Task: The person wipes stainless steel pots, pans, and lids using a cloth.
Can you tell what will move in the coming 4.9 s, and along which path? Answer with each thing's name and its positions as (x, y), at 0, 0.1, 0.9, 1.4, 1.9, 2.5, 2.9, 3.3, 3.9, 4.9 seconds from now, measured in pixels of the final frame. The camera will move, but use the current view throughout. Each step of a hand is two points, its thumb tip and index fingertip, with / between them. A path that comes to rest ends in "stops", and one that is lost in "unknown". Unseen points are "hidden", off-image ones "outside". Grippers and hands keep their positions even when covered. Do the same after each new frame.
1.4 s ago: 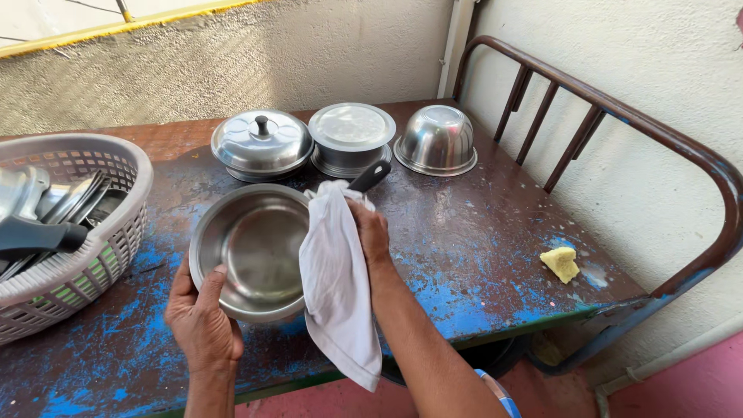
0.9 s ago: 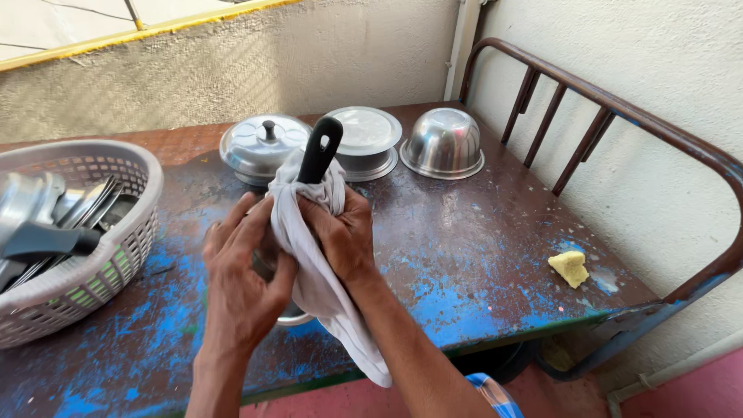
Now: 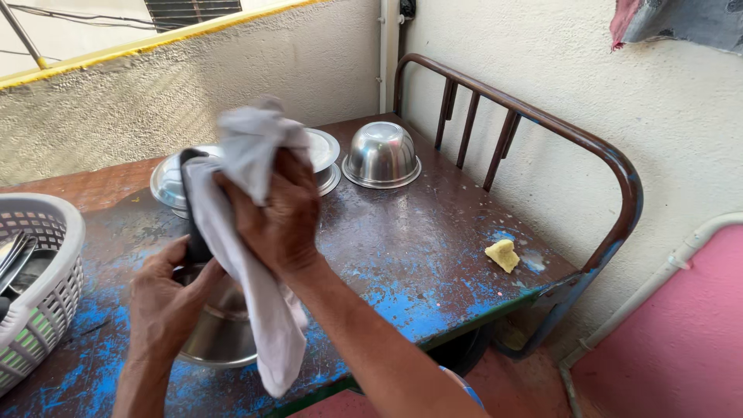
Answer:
steel saucepan with black handle: (218, 308) (214, 337) (257, 333) (236, 319) (223, 336) (216, 301) (181, 295) (187, 248) (227, 201) (369, 122)
white cloth: (238, 232) (212, 266) (213, 255) (255, 241) (241, 267) (286, 292) (284, 323) (217, 315) stops
left hand: (217, 265)/(203, 246) (211, 268)/(197, 253) (202, 279)/(197, 268) (227, 275)/(204, 248) (227, 281)/(204, 249) (197, 255)/(193, 246) (141, 244)/(136, 243) (140, 213)/(119, 206) (279, 232)/(272, 212) (378, 169)/(367, 152)
right hand: (216, 180)/(226, 159) (175, 219)/(178, 198) (185, 181)/(163, 166) (251, 166)/(249, 154) (194, 216)/(194, 208) (284, 210)/(288, 214) (270, 254)/(268, 254) (246, 267)/(244, 262) (317, 185)/(279, 210) (362, 167)/(367, 157)

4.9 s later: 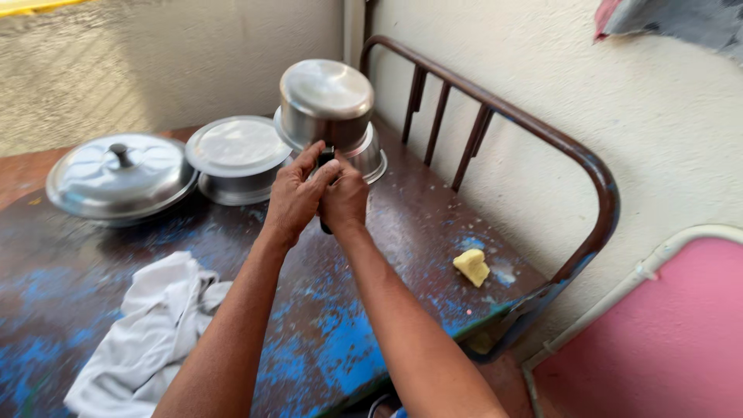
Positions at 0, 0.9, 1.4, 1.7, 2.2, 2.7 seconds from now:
steel saucepan with black handle: (325, 107) (359, 110) (369, 121) (348, 109) (326, 117) (333, 117)
left hand: (334, 166)/(322, 143) (361, 161)/(351, 143) (359, 168)/(344, 153) (357, 165)/(347, 153) (355, 170)/(343, 158) (353, 177)/(345, 164)
right hand: (316, 162)/(323, 149) (338, 157)/(351, 152) (340, 167)/(349, 160) (343, 163)/(346, 153) (337, 171)/(350, 150) (346, 171)/(354, 150)

